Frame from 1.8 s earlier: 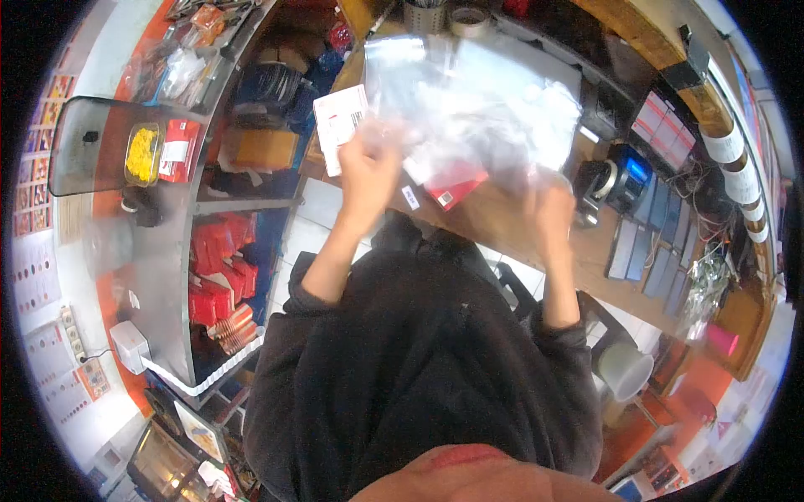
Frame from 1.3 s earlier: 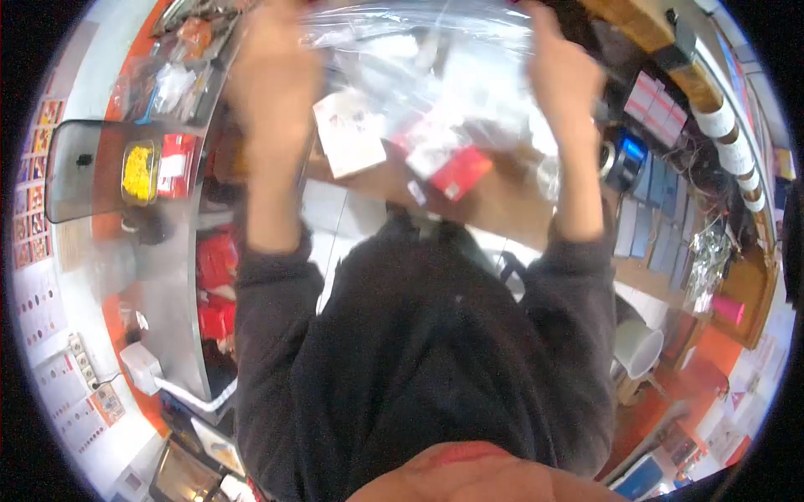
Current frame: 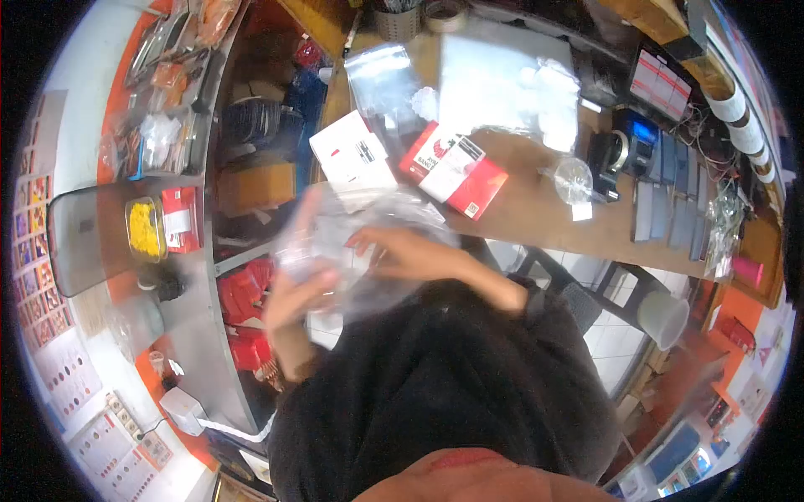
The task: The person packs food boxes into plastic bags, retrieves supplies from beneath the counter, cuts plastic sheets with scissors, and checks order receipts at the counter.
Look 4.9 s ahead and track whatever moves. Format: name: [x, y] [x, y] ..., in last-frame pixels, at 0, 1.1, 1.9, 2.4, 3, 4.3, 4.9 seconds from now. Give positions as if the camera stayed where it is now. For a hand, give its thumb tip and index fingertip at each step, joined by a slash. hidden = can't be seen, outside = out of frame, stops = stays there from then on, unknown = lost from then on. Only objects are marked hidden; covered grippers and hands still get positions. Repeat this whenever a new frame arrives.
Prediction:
clear plastic carrier bag: [358, 251] [470, 220] [514, 196] [540, 185] [559, 189] [524, 203] [495, 186]
red food box with label: [454, 169] [575, 264] [497, 203] [541, 189] [552, 192] [524, 201] [492, 186]
round clear plastic container: [573, 181] [573, 181] [573, 181] [573, 181] hidden [574, 173] [497, 66]
small clear plastic packet: hidden hidden hidden [544, 101] [599, 169] hidden hidden
left hand: [331, 266]/[315, 203] [447, 159]/[445, 167] [464, 185]/[460, 144] [544, 101]/[533, 79] [506, 179]/[507, 132] [507, 214]/[517, 196] [478, 198]/[489, 174]
right hand: [380, 261]/[367, 241] [553, 289]/[611, 236] [486, 226]/[495, 172] [566, 97]/[565, 97] [574, 200]/[575, 194] [580, 201]/[572, 164] [503, 83]/[502, 37]

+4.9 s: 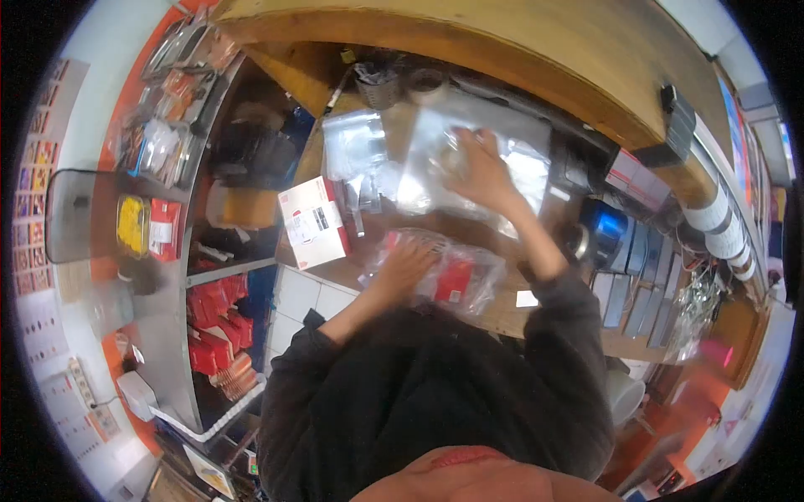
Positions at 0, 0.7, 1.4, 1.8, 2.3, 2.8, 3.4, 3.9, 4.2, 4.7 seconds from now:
clear plastic carrier bag: [435, 270] [428, 272] [439, 325] [447, 300] [477, 275] [482, 276] [499, 260] [490, 261] [456, 249] [459, 264]
red food box with label: [431, 270] [430, 266] [422, 311] [453, 285] [471, 262] [486, 262] [488, 259] [473, 266] [438, 251] [442, 254]
round clear plastic container: [452, 157] [392, 128] stops
left hand: [419, 276]/[433, 257] [399, 288]/[397, 255] [331, 245]/[380, 237] [431, 343]/[440, 306] [447, 271]/[456, 264] [481, 279]/[480, 249] [500, 279]/[497, 268] [490, 258]/[488, 257] [448, 242]/[450, 246] [452, 244]/[452, 258]
right hand: [447, 181]/[457, 131] [482, 273]/[499, 271] [582, 282]/[577, 268] [437, 312]/[474, 274] [548, 322]/[578, 274] [444, 284]/[438, 256] [624, 191]/[627, 181] [575, 158]/[577, 152] [577, 154]/[580, 151] [475, 274]/[472, 271]

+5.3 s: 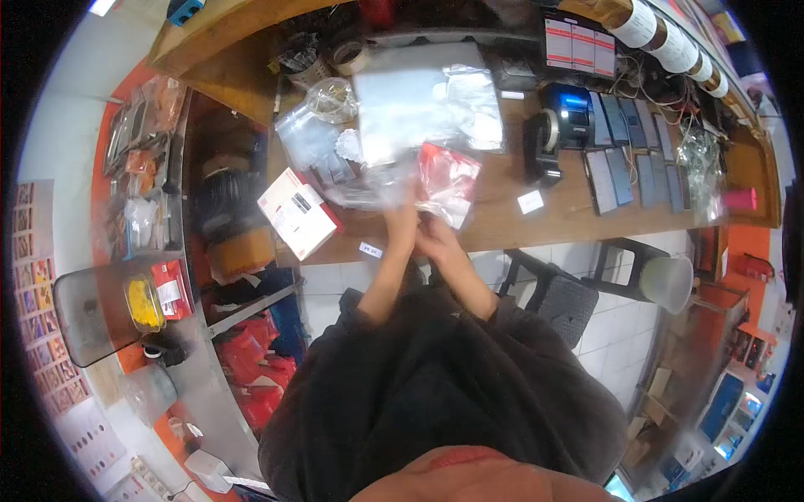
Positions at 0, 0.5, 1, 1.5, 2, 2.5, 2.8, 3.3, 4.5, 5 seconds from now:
clear plastic carrier bag: [427, 183] [421, 181] [411, 184] [410, 182] [411, 186] [426, 193] [423, 199] stops
red food box with label: [446, 183] [436, 185] [423, 190] [424, 192] [425, 195] [429, 198] [422, 202] stops
white paper order receipt: hidden hidden hidden hidden hidden hidden [679, 35] [665, 26] [556, 202] [530, 228]
left hand: [407, 182]/[412, 183] [416, 179]/[410, 173] [414, 190]/[407, 181] [412, 184]/[399, 170] [425, 192]/[415, 174] [413, 207]/[415, 184] [546, 89]/[532, 43] [648, 26]/[656, 13] [548, 195]/[544, 195] [518, 201]/[514, 213]
right hand: [421, 203]/[411, 207] [424, 207]/[421, 206] [438, 186]/[436, 190] [431, 187]/[432, 183] [431, 184]/[431, 177] [454, 166]/[450, 165] [559, 152]/[557, 145] [672, 39]/[678, 27] [572, 215]/[564, 222] [547, 237]/[540, 239]

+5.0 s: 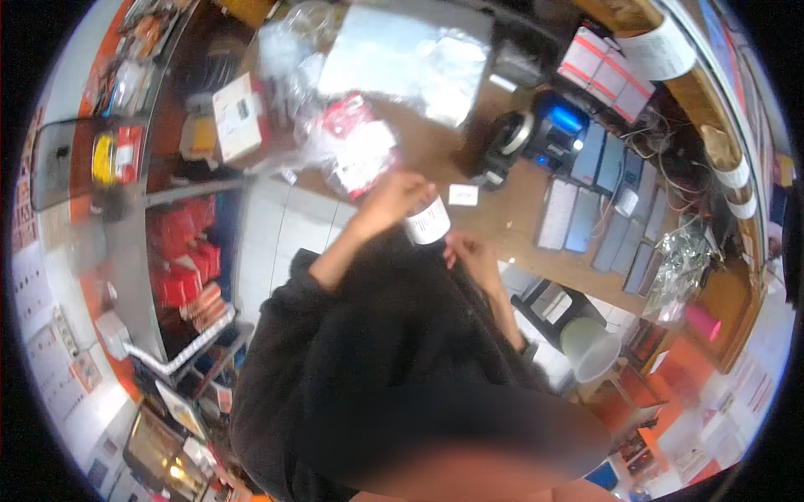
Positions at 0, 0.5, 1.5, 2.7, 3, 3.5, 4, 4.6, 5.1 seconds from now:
clear plastic carrier bag: [349, 144] [349, 144] [378, 48] hidden hidden hidden hidden hidden hidden
red food box with label: [358, 144] [358, 144] [408, 51] hidden hidden hidden hidden hidden hidden
white paper order receipt: [427, 220] [361, 198] [391, 151] hidden hidden hidden hidden hidden hidden
black plastic stool: hidden hidden hidden [501, 368] [496, 352] [518, 342] stops
left hand: [429, 187]/[423, 196] [345, 199]/[348, 181] [357, 134]/[338, 99] [632, 346]/[656, 340] [556, 305]/[565, 300] [570, 215]/[580, 199] [574, 209]/[587, 197] [555, 201]/[560, 186] [556, 204]/[561, 190]
right hand: [448, 238]/[444, 236] [389, 200]/[382, 189] [476, 152]/[463, 119] [512, 354]/[518, 356] [493, 331]/[506, 344] [514, 337]/[525, 352] [519, 338]/[529, 352] [517, 337]/[528, 350] [524, 331]/[534, 339]

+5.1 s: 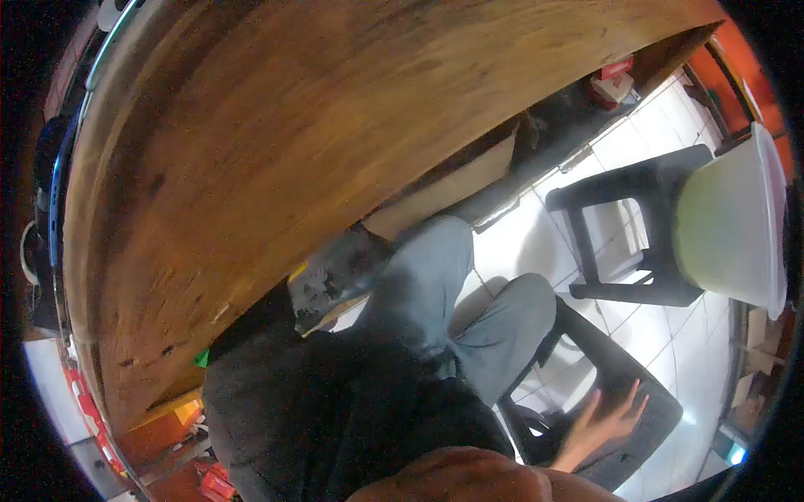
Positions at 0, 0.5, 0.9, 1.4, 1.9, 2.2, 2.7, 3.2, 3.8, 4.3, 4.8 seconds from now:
crumpled white plastic bag: hidden hidden [410, 104] [409, 83] [425, 72] [404, 72] hidden hidden hidden hidden hidden
pack of white plastic sheets: hidden hidden hidden hidden hidden hidden [364, 190] outside hidden [59, 392] hidden
left hand: [384, 135]/[364, 114] [389, 136]/[370, 117] [382, 136]/[366, 121] [377, 130]/[363, 119] [377, 122]/[364, 115] [378, 131]/[366, 124] [309, 206]/[301, 203] outside/[308, 480] unknown
right hand: [603, 392]/[640, 382] [607, 394]/[638, 379] [613, 391]/[643, 374] [621, 386]/[649, 370] [624, 399]/[644, 378] [628, 397]/[645, 379] [628, 397]/[639, 382] [591, 415]/[620, 392] unknown

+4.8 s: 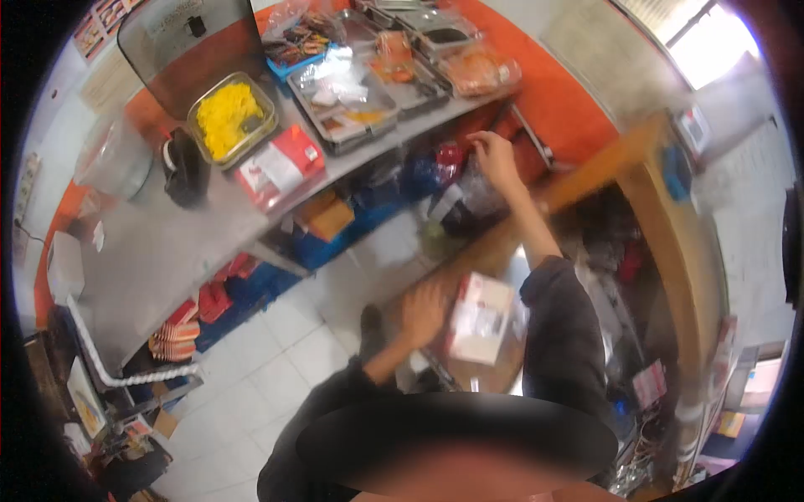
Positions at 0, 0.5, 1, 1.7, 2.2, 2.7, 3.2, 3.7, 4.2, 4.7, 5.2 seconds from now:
pack of white plastic sheets: [556, 400] [564, 386] [574, 367] [563, 405] [558, 406] [561, 407] [553, 402] [549, 400] [538, 397] stops
black-handled scissors: hidden [429, 84] [588, 314] [502, 460] [502, 456] [500, 449] [527, 431] [529, 405] [506, 451] [479, 448] [486, 443]
left hand: [444, 301]/[438, 283] [439, 299]/[434, 275] [410, 302]/[399, 308] [503, 424]/[506, 414] [499, 427]/[504, 421] [507, 428]/[510, 423] [524, 400]/[521, 391] [514, 394]/[517, 385] [502, 401]/[502, 383] [492, 414]/[486, 411] [488, 415]/[484, 411]
right hand: [478, 141]/[472, 137] [430, 82]/[439, 74] [591, 336]/[600, 316] [498, 465]/[488, 475] [501, 463]/[485, 473] [498, 455]/[483, 464] [525, 435]/[510, 449] [525, 410]/[513, 425] [502, 459]/[491, 464] [475, 456]/[462, 464] [487, 440]/[475, 452]

